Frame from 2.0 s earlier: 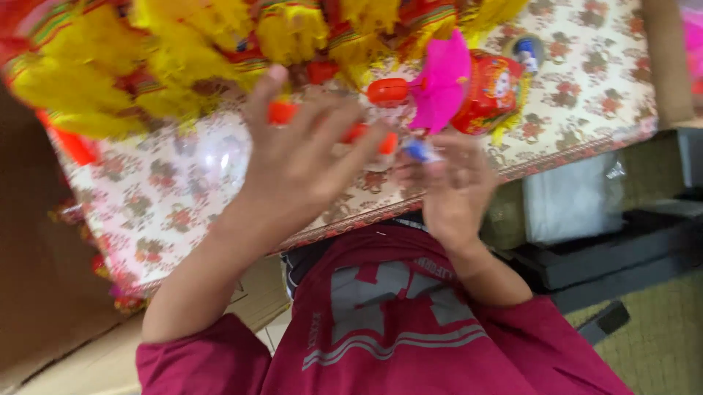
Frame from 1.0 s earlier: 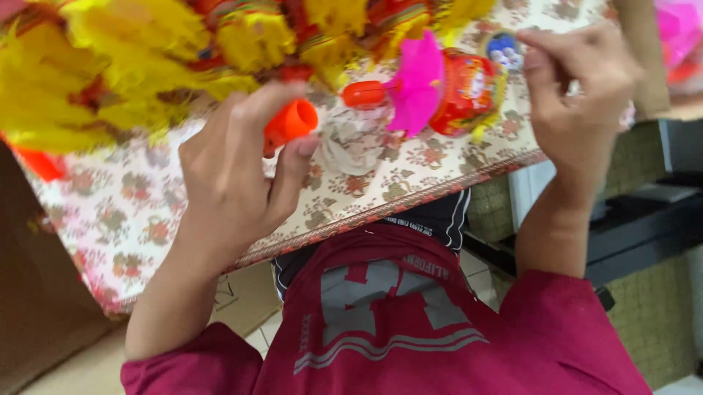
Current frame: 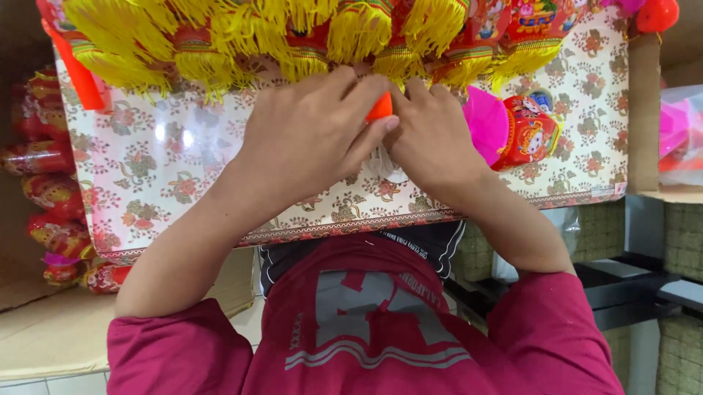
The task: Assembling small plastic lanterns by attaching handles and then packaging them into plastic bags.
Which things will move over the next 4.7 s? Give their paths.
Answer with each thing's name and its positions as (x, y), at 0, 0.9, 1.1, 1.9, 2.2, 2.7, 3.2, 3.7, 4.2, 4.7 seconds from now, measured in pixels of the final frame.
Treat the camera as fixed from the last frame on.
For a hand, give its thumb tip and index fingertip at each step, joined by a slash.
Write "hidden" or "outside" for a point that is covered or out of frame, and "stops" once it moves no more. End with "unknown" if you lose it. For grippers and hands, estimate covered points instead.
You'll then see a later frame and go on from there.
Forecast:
orange plastic tube handle: (357, 112) (334, 108) (338, 127) (385, 94) (398, 89) (402, 85) (413, 76) (416, 91) (421, 103) (413, 95)
red lantern with pink roof: (511, 129) (532, 114) (540, 108) (471, 77) (497, 124) (476, 144) (496, 128) (501, 129) (492, 140) (492, 135)
left hand: (394, 119)/(372, 94) (395, 124)/(378, 103) (385, 133)/(373, 125) (398, 127)/(359, 37) (381, 93)/(367, 45) (340, 58)/(356, 54) (367, 89)/(367, 18) (381, 96)/(369, 72) (368, 90)/(376, 95) (388, 108)/(371, 85)
right hand: (393, 123)/(395, 119) (405, 110)/(414, 93) (407, 120)/(411, 128) (447, 124)/(464, 101) (458, 124)/(496, 80) (464, 118)/(497, 86) (477, 107)/(513, 77) (496, 119)/(509, 79) (478, 116)/(509, 87) (484, 105)/(499, 72)

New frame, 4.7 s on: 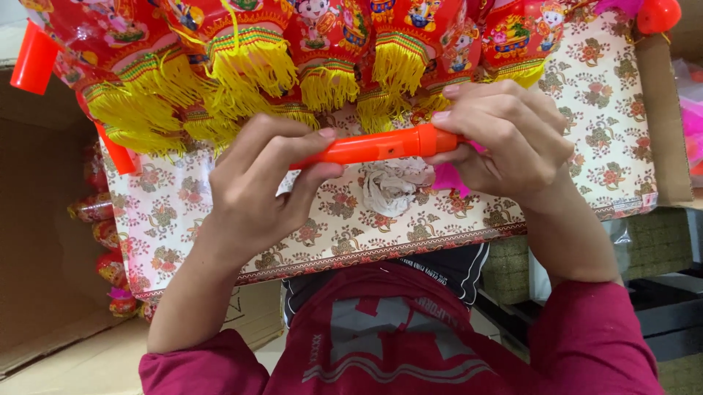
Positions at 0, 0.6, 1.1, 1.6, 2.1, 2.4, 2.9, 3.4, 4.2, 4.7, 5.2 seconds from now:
orange plastic tube handle: (362, 148) (372, 156) (358, 169) (302, 143) (257, 114) (304, 126) (270, 125) (288, 131) (309, 152) (338, 163) (342, 221)
red lantern with pink roof: (459, 170) (476, 155) (507, 140) (396, 146) (380, 126) (397, 158) (360, 136) (374, 128) (386, 132) (429, 179) (435, 200)
crumpled white cloth: (392, 187) (392, 187) (392, 187) (385, 196) (379, 204) (481, 168) (433, 183) (448, 170) (466, 184) (486, 126) (458, 123)
left hand: (340, 163)/(324, 145) (363, 172)/(380, 136) (389, 197)/(365, 180) (383, 214)/(333, 127) (342, 203)/(336, 132) (359, 207)/(360, 130) (367, 194)/(359, 173) (389, 195)/(376, 166) (384, 208)/(353, 137) (406, 240)/(376, 130) (411, 231)/(385, 155)
right hand: (431, 150)/(444, 118) (472, 187)/(472, 84) (491, 193)/(527, 116) (410, 238)/(468, 138) (382, 210)/(386, 196) (495, 162)/(482, 158) (434, 229)/(471, 174) (437, 175)/(477, 129) (456, 196)/(474, 135) (491, 178)/(492, 106) (468, 140)/(494, 86)

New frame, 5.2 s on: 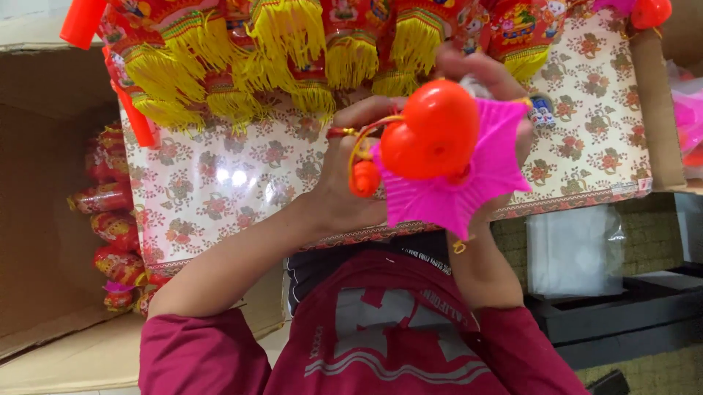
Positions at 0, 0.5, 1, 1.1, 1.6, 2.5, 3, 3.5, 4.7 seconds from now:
orange plastic tube handle: (365, 178) (364, 167) (358, 146) (355, 152) (354, 135) (346, 122) (334, 90) (323, 101) (350, 118)
red lantern with pink roof: (453, 159) (450, 151) (441, 129) (442, 146) (444, 129) (418, 115) (408, 114) (407, 101) (434, 126)
crumpled white cloth: (475, 88) hidden hidden hidden (495, 166) (442, 158) (434, 163) (407, 162) hidden
left hand: (430, 188)/(408, 113) (416, 172)/(399, 149) (426, 191)/(390, 124) (423, 216)/(391, 132) (429, 189)/(390, 110) (400, 181)/(361, 125) (384, 150)/(370, 86) (397, 165)/(350, 115) (394, 150)/(374, 121)
right hand: (485, 102)/(508, 53) (487, 149)/(487, 68) (510, 192)/(517, 89) (507, 192)/(527, 99) (481, 191)/(535, 113) (413, 220)/(455, 133) (424, 193)/(428, 136) (415, 180)/(400, 136) (477, 110)/(490, 87)

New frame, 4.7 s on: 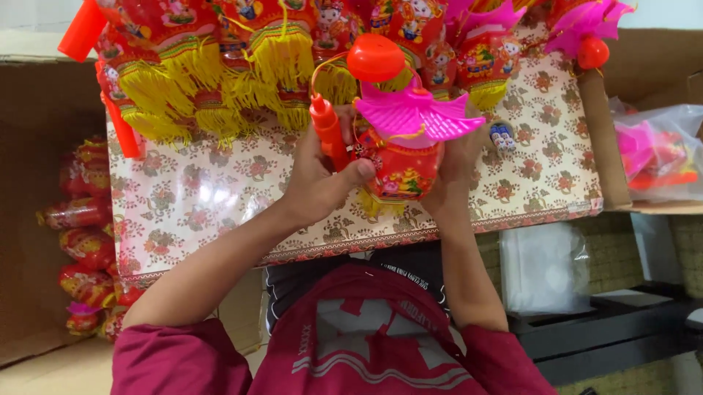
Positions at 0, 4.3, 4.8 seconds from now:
orange plastic tube handle: (330, 134) (682, 187) (675, 190)
red lantern with pink roof: (406, 145) outside outside
clear plastic bag: (544, 269) (544, 269) (573, 254)
left hand: (369, 163)/(352, 138) outside unknown
right hand: (444, 132)/(456, 113) (671, 217)/outside (536, 268)/(555, 270)

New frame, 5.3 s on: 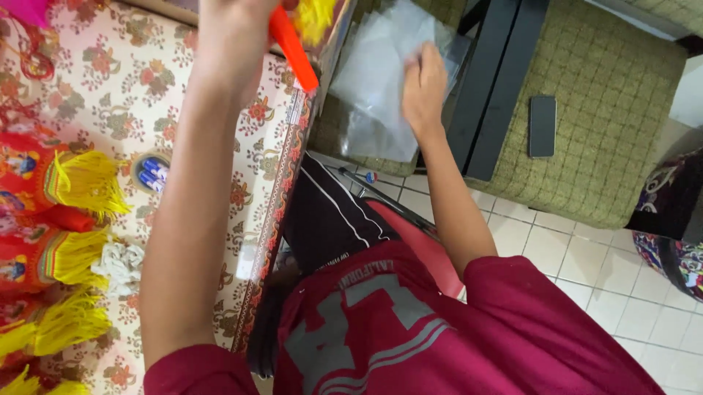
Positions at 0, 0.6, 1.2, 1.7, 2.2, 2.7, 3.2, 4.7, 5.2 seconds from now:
orange plastic tube handle: (291, 46) (338, 59) (358, 74) (302, 38) (313, 48) (310, 44) (302, 43) (312, 76) (311, 68)
red lantern with pink roof: (313, 13) outside (400, 8) outside (381, 45) (376, 36) (375, 50) (385, 51) (379, 25)
clear plastic bag: (379, 71) (368, 108) (396, 117) (387, 92) (376, 127) (365, 124) (360, 118) (378, 133) (372, 131)
left hand: outside outside (368, 34)/outside (335, 26)/outside (365, 97)/outside (351, 72)/outside (337, 86)/(335, 2) (341, 89)/(356, 16) (372, 75)/outside
right hand: (414, 56)/(421, 73) (368, 57)/(397, 76) (397, 55)/(424, 20) (477, 19)/outside (484, 1)/(491, 13) (482, 25)/(516, 0) (451, 16)/outside (445, 13)/(444, 36) (462, 26)/(477, 18)

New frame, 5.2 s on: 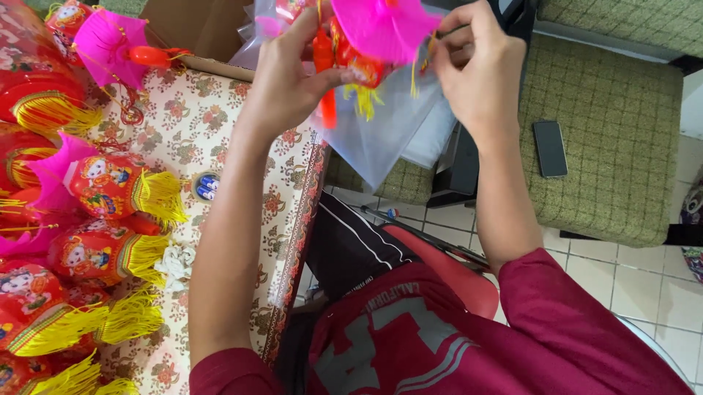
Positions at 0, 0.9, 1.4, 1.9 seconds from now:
orange plastic tube handle: (325, 77) (332, 96) (353, 119) (372, 90)
red lantern with pink roof: (371, 42) (377, 84) (404, 115) (415, 99)
clear plastic bag: (376, 126) (378, 118) (398, 104) (420, 88)
left hand: (370, 77)/(345, 20) (340, 112)/(327, 77) (381, 87)/(347, 48) (356, 52)/(360, 46)
right hand: (435, 41)/(443, 32) (444, 54)/(419, 36) (455, 32)/(440, 17) (516, 24)/(526, 3)

